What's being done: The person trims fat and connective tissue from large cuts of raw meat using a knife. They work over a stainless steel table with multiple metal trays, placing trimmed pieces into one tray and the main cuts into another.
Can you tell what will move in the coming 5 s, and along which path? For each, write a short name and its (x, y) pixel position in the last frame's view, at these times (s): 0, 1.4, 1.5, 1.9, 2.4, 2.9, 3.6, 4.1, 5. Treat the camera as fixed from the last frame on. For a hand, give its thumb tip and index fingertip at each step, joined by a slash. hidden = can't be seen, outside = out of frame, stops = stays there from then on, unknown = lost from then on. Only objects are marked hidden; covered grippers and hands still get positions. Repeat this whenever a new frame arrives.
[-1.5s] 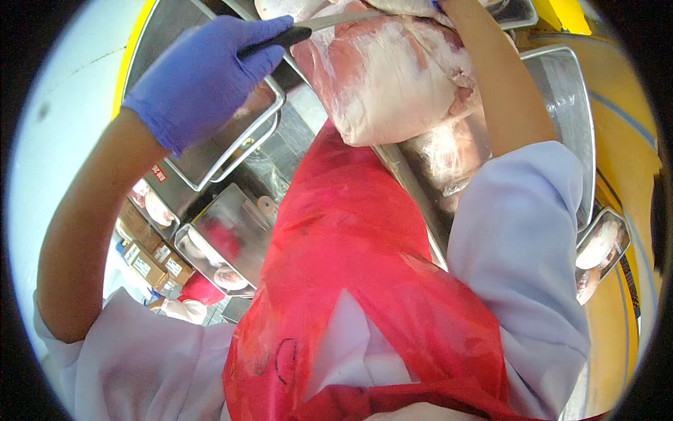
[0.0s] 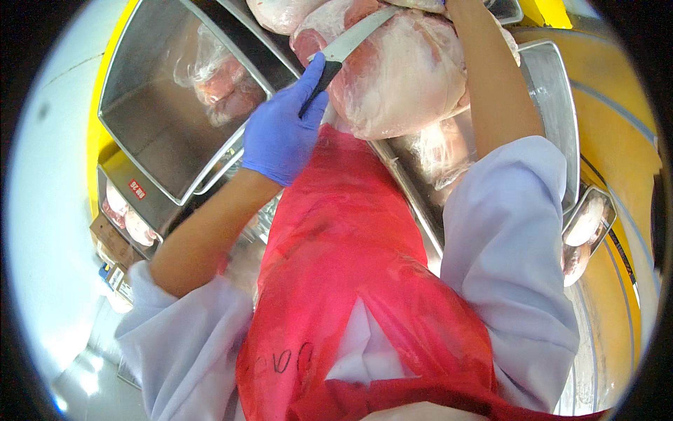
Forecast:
black-handled butcher knife: (339, 53) (370, 51) (361, 48) (385, 61) (383, 66) (399, 79) (390, 61) (360, 71) (294, 104)
large raw meat cut with fat flap: (389, 69) (409, 70) (403, 67) (413, 70) (413, 70) (412, 72) (403, 69) (397, 74) (370, 61)
left hand: (321, 95)/(320, 59) (343, 94)/(348, 54) (340, 95)/(345, 55) (361, 120)/(359, 74) (373, 117)/(365, 77) (397, 131)/(384, 92) (378, 111)/(375, 70) (347, 119)/(340, 79) (284, 160)/(273, 122)

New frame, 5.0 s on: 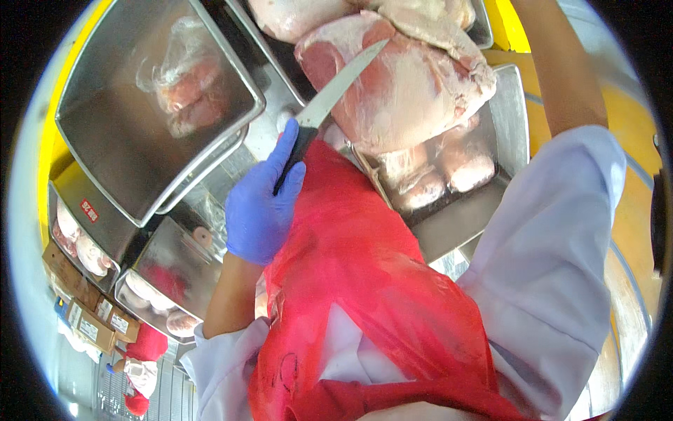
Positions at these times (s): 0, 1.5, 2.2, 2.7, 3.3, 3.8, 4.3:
black-handled butcher knife: (318, 112) (358, 78) (360, 33) (355, 45) (350, 56) (351, 68) (367, 32)
large raw meat cut with fat flap: (400, 82) (420, 93) (418, 96) (422, 100) (423, 94) (423, 100) (416, 95)
left hand: (301, 168)/(292, 128) (341, 120)/(342, 86) (331, 57)/(343, 22) (377, 11)/(362, 2) (334, 96)/(332, 61) (332, 110)/(335, 74) (339, 38)/(332, 23)

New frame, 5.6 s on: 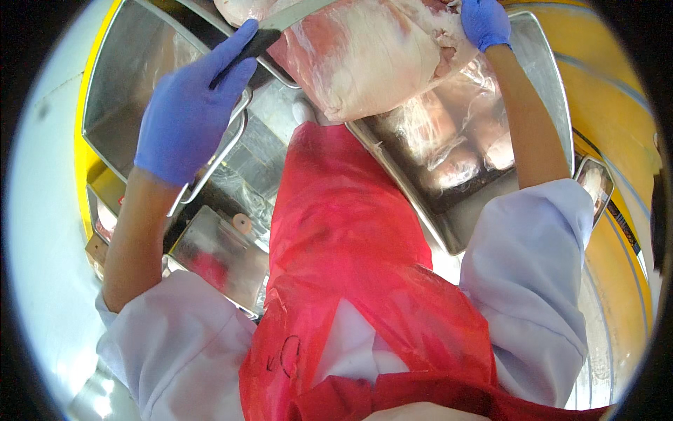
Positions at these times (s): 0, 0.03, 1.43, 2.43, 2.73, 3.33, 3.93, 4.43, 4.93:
black-handled butcher knife: (278, 24) (281, 23) (307, 7) (314, 47) (232, 29) (273, 11) (282, 34) outside (294, 22)
left hand: (241, 75)/(245, 39) (244, 71)/(246, 36) (266, 40)/(279, 9) (303, 93)/(292, 53) (202, 75)/(201, 39) (247, 47)/(251, 16) (273, 82)/(259, 45) (291, 27)/(283, 3) (296, 65)/(277, 35)
right hand: outside outside outside outside outside (472, 2)/outside stops

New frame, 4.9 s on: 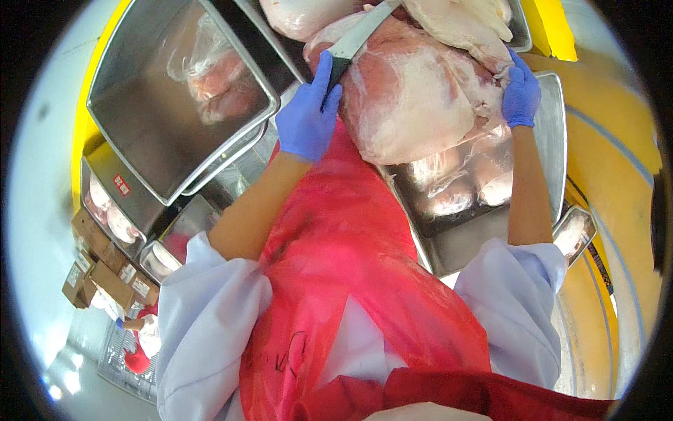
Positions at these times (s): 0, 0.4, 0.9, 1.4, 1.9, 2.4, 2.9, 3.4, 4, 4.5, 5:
black-handled butcher knife: (346, 47) (344, 44) (305, 58) (294, 46) (285, 32) (304, 50) (310, 48) (296, 44) (333, 34) stops
large raw meat cut with fat flap: (412, 86) (421, 86) (416, 81) (404, 78) (387, 71) (390, 80) (410, 95) stops
left hand: (338, 92)/(327, 57) (336, 81)/(323, 50) (293, 101)/(285, 69) (278, 84)/(273, 57) (271, 69)/(266, 41) (287, 85)/(283, 53) (288, 86)/(286, 56) (261, 81)/(272, 43) (299, 64)/(306, 32) (296, 67)/(303, 34) (295, 69)/(303, 34)
right hand: (510, 65)/(503, 48) (504, 37)/(513, 23) outside outside (564, 57)/(552, 57) (587, 74)/(595, 73) (504, 85)/(501, 65) (536, 66)/(537, 62) (489, 74)/(493, 72) (514, 53)/(513, 49) (506, 73)/(502, 58)

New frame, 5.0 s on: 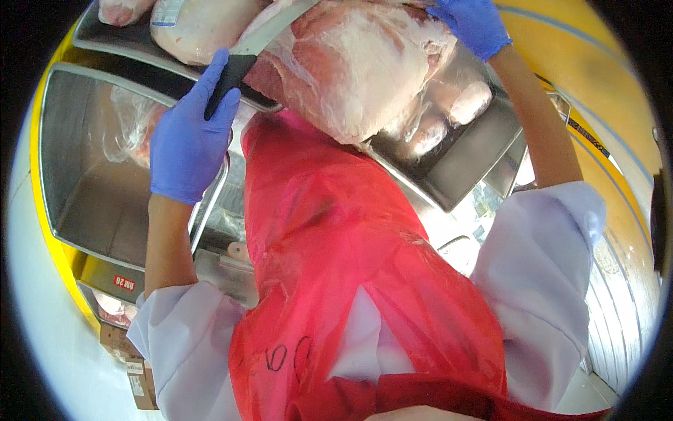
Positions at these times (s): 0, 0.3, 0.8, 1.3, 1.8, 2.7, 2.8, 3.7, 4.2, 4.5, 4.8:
black-handled butcher knife: (253, 44) (252, 46) (253, 43) (263, 39) (252, 46) (278, 48) (274, 54) (260, 47) (273, 28) (280, 28) (269, 36)
left hand: (234, 92)/(224, 54) (237, 94)/(224, 53) (234, 93)/(225, 54) (249, 76)/(235, 49) (240, 91)/(226, 57) (277, 93)/(251, 59) (279, 99)/(253, 66) (241, 93)/(229, 55) (243, 66)/(230, 36) (249, 68)/(239, 30) (241, 80)/(236, 36)
right hand: (437, 2)/outside outside (417, 10)/(424, 13) (406, 14)/(414, 15) (420, 8)/(432, 22) (431, 23)/(442, 38) (435, 22)/(446, 39) (504, 37)/(505, 48) (481, 32)/(496, 18) (372, 13)/(391, 3) (385, 2)/outside

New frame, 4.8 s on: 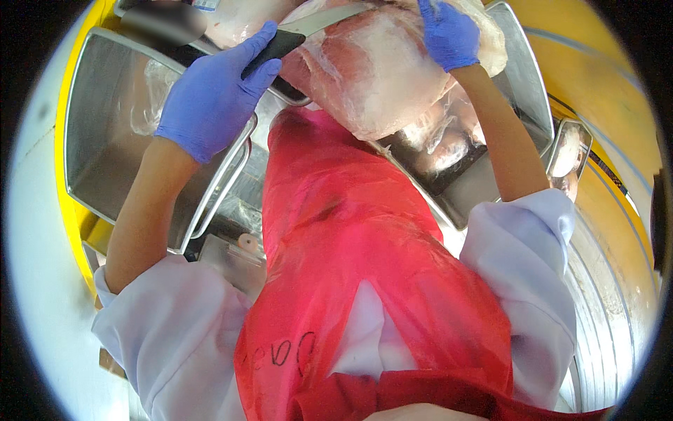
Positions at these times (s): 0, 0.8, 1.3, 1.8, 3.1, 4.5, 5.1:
black-handled butcher knife: (302, 29) (307, 35) (296, 32) (289, 36) (335, 55) (333, 41) (314, 40)
large raw meat cut with fat flap: (376, 65) (382, 61) (450, 61) (426, 69) (376, 64) (376, 68) (367, 65)
left hand: (272, 65)/(272, 26) (279, 78)/(273, 43) (257, 67)/(260, 40) (249, 78)/(248, 43) (332, 100)/(309, 64) (310, 70)/(297, 41) (298, 82)/(291, 47)
right hand: (415, 13)/(420, 5) (418, 5)/(421, 2) (568, 62)/(538, 60) (587, 85)/(578, 98) (480, 10)/(474, 15) (482, 28)/(481, 33) (472, 18)/(476, 15)

